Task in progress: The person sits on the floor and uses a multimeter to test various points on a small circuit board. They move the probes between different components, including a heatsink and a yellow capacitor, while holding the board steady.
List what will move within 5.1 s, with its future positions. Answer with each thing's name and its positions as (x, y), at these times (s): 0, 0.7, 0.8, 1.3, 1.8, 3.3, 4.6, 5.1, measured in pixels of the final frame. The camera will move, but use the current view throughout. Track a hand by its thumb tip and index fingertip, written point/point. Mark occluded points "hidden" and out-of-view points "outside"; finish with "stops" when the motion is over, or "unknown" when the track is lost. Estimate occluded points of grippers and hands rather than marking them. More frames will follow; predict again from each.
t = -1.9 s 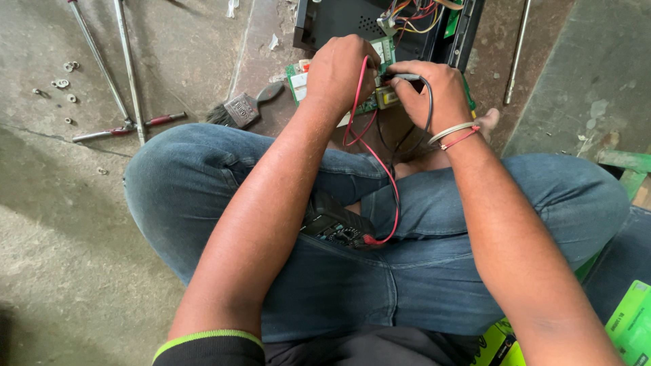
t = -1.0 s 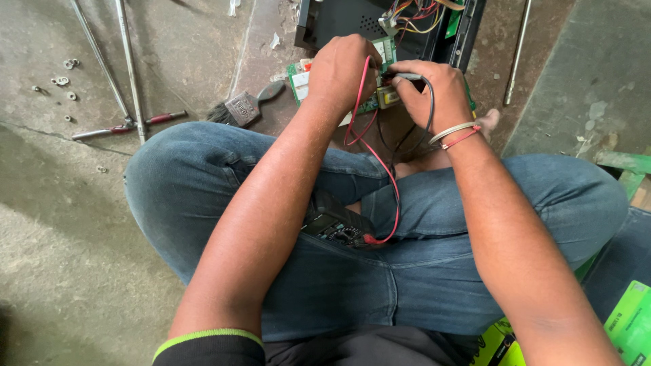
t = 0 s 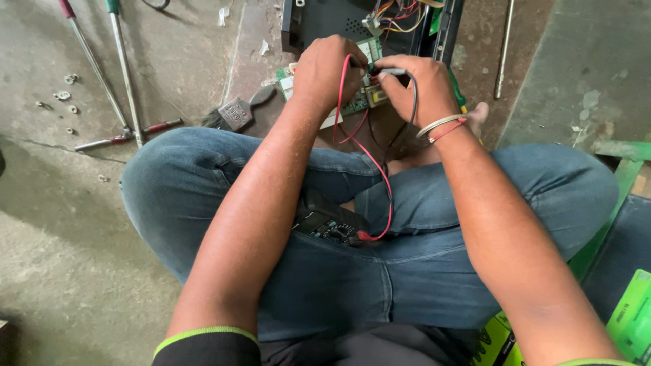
red multimeter probe: (358, 64) (320, 68) (314, 76) (304, 92) (299, 89) (303, 52) (300, 68) (295, 65)
gray and black multimeter probe: (388, 71) (380, 74) (380, 74) (379, 85) (360, 86) (366, 88) (370, 82) (375, 81)
left hand: (355, 69)/(363, 65) (331, 78)/(328, 66) (325, 83)/(322, 71) (314, 102)/(311, 94) (309, 95)/(311, 87) (323, 52)/(314, 42) (306, 78)/(323, 66) (304, 72)/(314, 60)
right hand: (381, 77)/(377, 64) (375, 79)/(373, 69) (373, 78)/(371, 68) (372, 88)/(370, 80) (357, 93)/(351, 79) (343, 98)/(347, 73) (363, 84)/(359, 72) (365, 80)/(360, 67)

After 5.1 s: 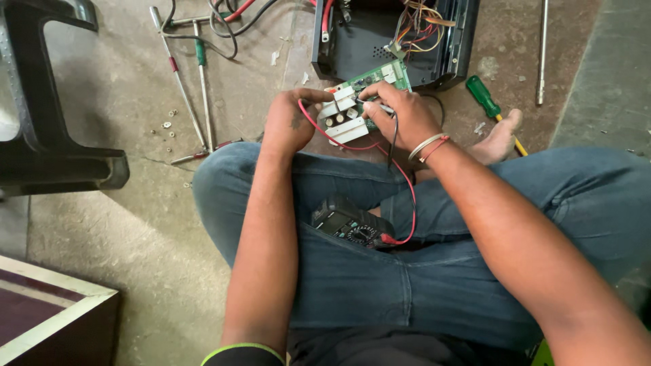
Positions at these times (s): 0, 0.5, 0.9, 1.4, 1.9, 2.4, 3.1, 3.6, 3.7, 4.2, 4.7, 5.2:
green circuit board with heatsinks: (363, 101) (363, 101) (363, 101) (363, 101) (363, 101) (363, 101) (363, 101) (364, 105) (365, 103) (360, 91) (397, 45) (397, 52)
red multimeter probe: (312, 101) (320, 104) (319, 102) (319, 102) (320, 101) (319, 101) (318, 93) (328, 145) (326, 156) (322, 150) (311, 125) (321, 121)
gray and black multimeter probe: (376, 106) (381, 103) (375, 120) (374, 121) (376, 120) (376, 121) (427, 60) hidden hidden hidden (457, 46) (459, 43)
left hand: (320, 105)/(328, 95) (321, 111)/(337, 102) (321, 109)/(336, 102) (322, 106)/(336, 101) (322, 107)/(335, 101) (323, 106)/(337, 100) (318, 101)/(331, 91) (328, 157)/(348, 159) (328, 170)/(351, 172) (319, 162)/(337, 161) (286, 73)/(326, 73) (301, 70)/(344, 54)
right hand: (366, 106)/(363, 96) (371, 101)/(360, 96) (366, 123)/(362, 118) (365, 124)/(363, 120) (366, 124)/(362, 121) (366, 126)/(362, 122) (408, 53)/(407, 85) (352, 148)/(338, 92) (355, 154)/(332, 93) (364, 126)/(362, 55) (424, 54)/outside (421, 46)/outside

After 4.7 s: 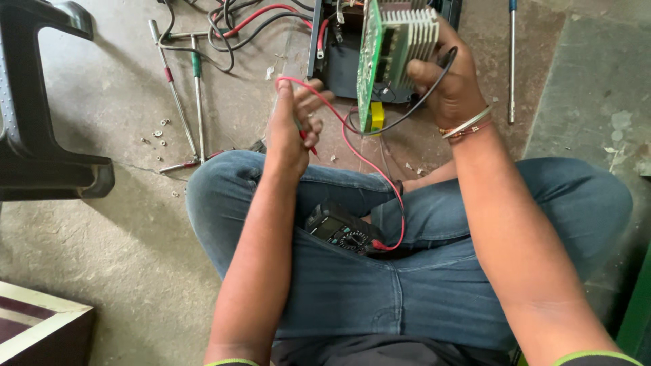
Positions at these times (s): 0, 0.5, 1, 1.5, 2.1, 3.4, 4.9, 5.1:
green circuit board with heatsinks: (386, 59) (387, 64) (388, 102) (379, 92) (381, 123) (370, 96) stops
red multimeter probe: (303, 133) (314, 128) (323, 127) (367, 184) (390, 172) (339, 149) (298, 86) (309, 90)
gray and black multimeter probe: (439, 61) (442, 58) (423, 72) (414, 69) (385, 88) (410, 96) (393, 84) (377, 102)
left hand: (280, 83)/(318, 85) (297, 79)/(335, 67) (363, 136)/(333, 74) (396, 205)/(396, 191) (423, 179)/(402, 174) (328, 154)/(339, 150) (307, 84)/(311, 71) (322, 92)/(326, 86)
right hand: (411, 67)/(403, 15) (409, 59)/(407, 9) (389, 74)/(383, 63) (381, 78)/(380, 46) (363, 112)/(369, 90) (399, 73)/(391, 77) (379, 88)/(379, 77) (365, 104)/(365, 92)

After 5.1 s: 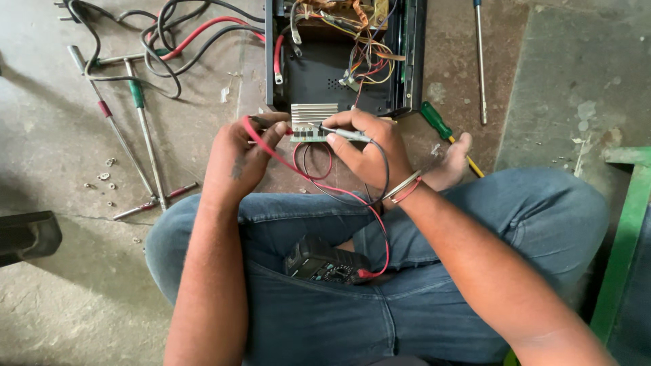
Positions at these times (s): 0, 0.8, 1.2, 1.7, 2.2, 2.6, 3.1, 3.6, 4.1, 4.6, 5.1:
gray and black multimeter probe: (345, 133) (340, 142) (331, 148) (328, 147) (324, 150) (328, 148) (330, 150) (333, 150) (330, 146) stops
right hand: (333, 137)/(330, 123) (329, 144)/(329, 134) (321, 151)/(318, 139) stops

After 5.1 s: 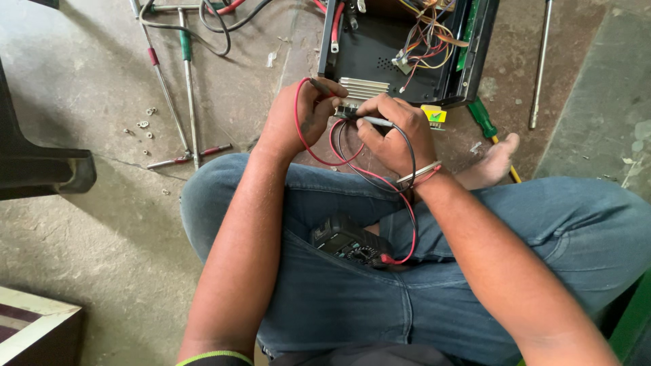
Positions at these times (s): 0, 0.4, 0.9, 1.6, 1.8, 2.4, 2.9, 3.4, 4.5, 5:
gray and black multimeter probe: (373, 120) (373, 121) (373, 121) (373, 120) (373, 120) (373, 116) (373, 116) (370, 117) (372, 117) (386, 105)
right hand: (361, 121)/(364, 111) (360, 120)/(364, 112) (360, 121)/(363, 111) (361, 122)/(364, 112) (361, 121)/(364, 111) (361, 119)/(364, 109) (361, 118)/(364, 108) (360, 119)/(362, 109) (361, 119)/(364, 108) (373, 107)/(374, 99)

